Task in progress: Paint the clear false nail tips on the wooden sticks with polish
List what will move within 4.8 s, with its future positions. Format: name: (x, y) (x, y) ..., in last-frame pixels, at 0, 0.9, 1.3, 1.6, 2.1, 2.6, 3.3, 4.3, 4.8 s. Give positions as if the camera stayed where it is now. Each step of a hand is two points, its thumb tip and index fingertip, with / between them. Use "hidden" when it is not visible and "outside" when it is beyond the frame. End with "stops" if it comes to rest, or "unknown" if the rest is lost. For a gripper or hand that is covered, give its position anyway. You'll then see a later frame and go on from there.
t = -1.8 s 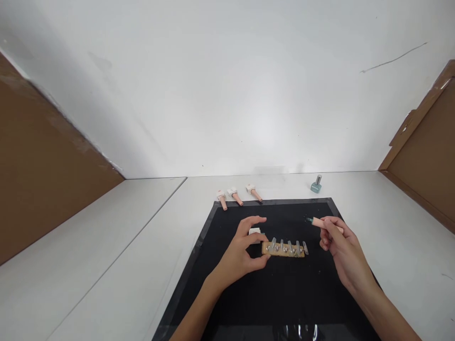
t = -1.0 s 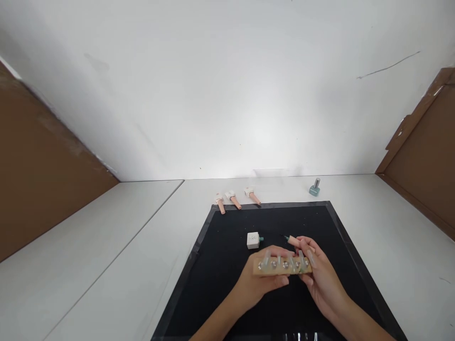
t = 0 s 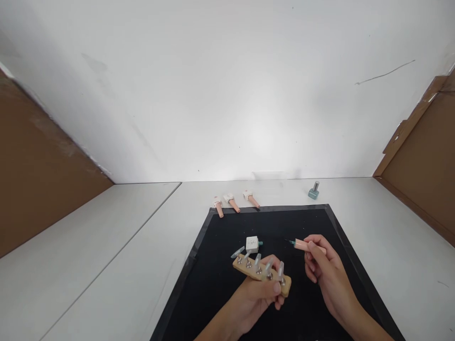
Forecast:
wooden nail stand with clear tips: (262, 274) (262, 284) (261, 285) (261, 286) (262, 286) (262, 286) (264, 286) stops
pink-handled polish brush: (308, 247) (333, 273) (314, 291) (313, 290) (316, 287) (323, 285) (315, 289) (323, 282) (320, 295)
left hand: (283, 287)/(276, 275) (295, 302)/(288, 298) (293, 308)/(288, 303) (294, 309)/(287, 304) (294, 313)/(287, 306) (295, 309)/(287, 305) (297, 313)/(288, 306) (297, 310)/(287, 304) (302, 312)/(291, 304)
right hand: (308, 238)/(303, 246) (344, 262)/(328, 274) (325, 290)/(306, 302) (317, 290)/(305, 303) (324, 286)/(312, 300) (329, 288)/(318, 298) (319, 292)/(312, 300) (318, 269)/(325, 288) (305, 281)/(324, 300)

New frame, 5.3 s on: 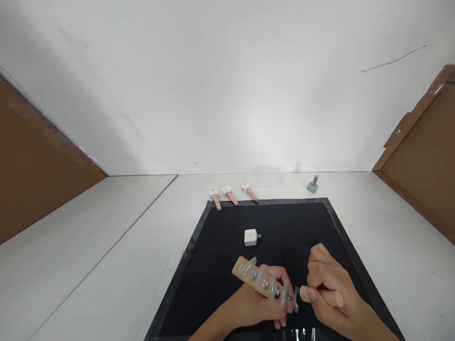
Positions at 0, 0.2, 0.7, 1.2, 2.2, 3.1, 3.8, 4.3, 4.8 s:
pink-handled polish brush: (319, 296) (320, 296) (320, 301) (323, 275) (319, 295) (314, 299) (314, 295) (316, 298) (320, 284)
left hand: (298, 318)/(287, 301) (294, 312)/(287, 300) (293, 311)/(286, 299) (290, 315)/(283, 303) (290, 311)/(286, 297) (294, 315)/(286, 302) (293, 318)/(286, 305) (293, 319)/(286, 307) (286, 312)/(286, 303)
right hand: (306, 278)/(322, 303) (308, 276)/(321, 303) (306, 287)/(322, 309) (327, 275)/(320, 276) (312, 273)/(326, 302) (307, 280)/(315, 307) (308, 277)/(312, 301) (309, 278)/(320, 305) (315, 267)/(319, 290)

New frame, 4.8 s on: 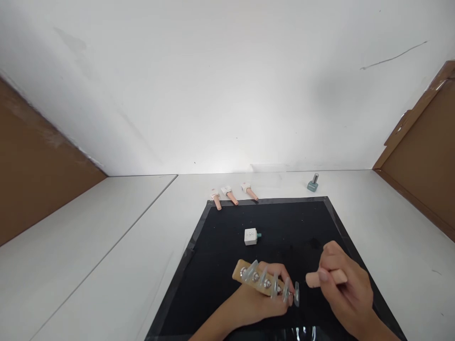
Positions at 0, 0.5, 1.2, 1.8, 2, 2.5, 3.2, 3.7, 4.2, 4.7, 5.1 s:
wooden nail stand with clear tips: (265, 282) (266, 278) (264, 278) (268, 280) (269, 279) (269, 282) (268, 279) (267, 281) (255, 267) stops
pink-handled polish brush: (324, 278) (317, 279) (321, 278) (315, 278) (315, 277) (314, 272) (314, 276) (315, 275) (324, 247) (314, 248) (319, 271)
left hand: (289, 309)/(289, 299) (286, 286)/(290, 286) (286, 290)/(287, 289) (290, 288)/(291, 288) (287, 288)/(290, 289) (289, 292)/(291, 293) (287, 288)/(290, 289) (288, 291)/(290, 292) (290, 282)/(276, 279) stops
right hand: (319, 262)/(323, 285) (312, 268)/(315, 289) (318, 265)/(323, 287) (308, 267)/(315, 288) (307, 267)/(313, 287) (308, 264)/(312, 281) (307, 268)/(314, 287) (309, 270)/(315, 286) (329, 241)/(324, 247) (328, 229)/(313, 240) (319, 263)/(312, 269)

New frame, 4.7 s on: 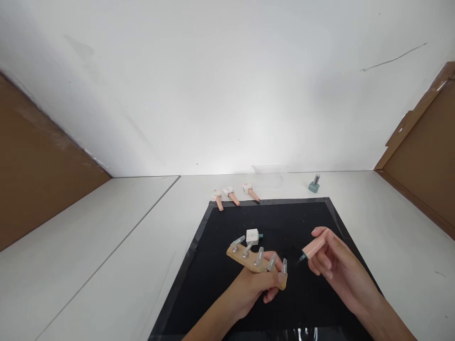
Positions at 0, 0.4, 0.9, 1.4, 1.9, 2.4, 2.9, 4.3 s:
wooden nail stand with clear tips: (257, 264) (258, 265) (260, 266) (257, 269) (257, 268) (260, 268) (262, 272) (263, 273)
pink-handled polish brush: (314, 246) (318, 268) (312, 266) (322, 263) (311, 276) (309, 278) (308, 280) (325, 263)
left hand: (288, 276)/(276, 272) (289, 279)/(276, 275) (293, 282)/(278, 278) (286, 286)/(275, 282) (278, 284)/(271, 281) (281, 288)/(275, 284) (282, 291)/(281, 289) (289, 298)/(281, 292)
right hand: (327, 228)/(313, 239) (318, 261)/(311, 266) (310, 262)/(305, 270) (320, 257)/(315, 262) (311, 280)/(303, 275) (311, 282)/(299, 278) (309, 283)/(298, 282) (328, 252)/(321, 271)

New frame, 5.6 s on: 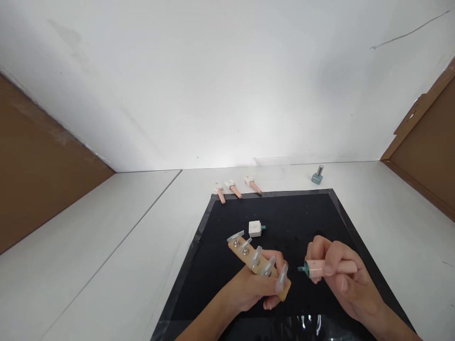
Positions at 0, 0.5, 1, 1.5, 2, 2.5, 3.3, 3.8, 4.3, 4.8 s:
pink-handled polish brush: (328, 268) (319, 270) (316, 269) (316, 270) (317, 266) (314, 270) (318, 273) (320, 274) (322, 274) (325, 268)
left hand: (285, 292)/(277, 281) (286, 287)/(278, 280) (285, 283)/(279, 279) (286, 287)/(279, 280) (286, 291)/(277, 280) (286, 290)/(281, 286) (291, 288)/(282, 286) (292, 289)/(283, 284) (289, 292)/(283, 288) (289, 295)/(282, 292)
right hand: (336, 276)/(326, 283) (316, 275)/(309, 274) (310, 280)/(306, 275) (306, 280)/(306, 279) (309, 271)/(308, 272) (312, 269)/(304, 273) (310, 272)/(307, 275) (311, 275)/(310, 275) (319, 276)/(311, 276) (316, 266)/(315, 270)

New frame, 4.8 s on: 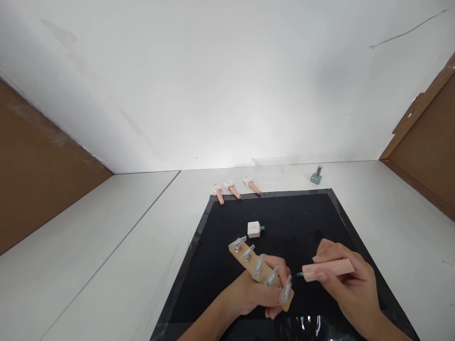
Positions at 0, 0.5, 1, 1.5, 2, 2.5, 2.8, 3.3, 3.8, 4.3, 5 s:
wooden nail stand with clear tips: (261, 273) (264, 271) (262, 271) (264, 273) (265, 273) (264, 278) (262, 281) (268, 278) (267, 280) (266, 277) (265, 282)
pink-handled polish brush: (325, 270) (321, 275) (325, 279) (323, 272) (324, 282) (323, 272) (328, 268) (323, 280) (325, 270) (325, 283) (323, 269)
left hand: (288, 298)/(281, 294) (291, 299)/(282, 293) (290, 300)/(282, 294) (294, 303)/(283, 295) (303, 301)/(288, 295) (303, 310)/(290, 302) (298, 311)/(288, 306) (302, 308)/(291, 298) (301, 308)/(293, 304) (301, 307)/(292, 298) (300, 307)/(290, 305)
right hand: (316, 268)/(314, 272) (309, 274)/(310, 275) (321, 282)/(314, 279) (310, 263)/(316, 278) (317, 277)/(319, 289) (311, 259)/(319, 282) (319, 259)/(325, 284) (308, 272)/(320, 293) (311, 258)/(322, 287) (314, 280)/(323, 302) (311, 259)/(318, 281)

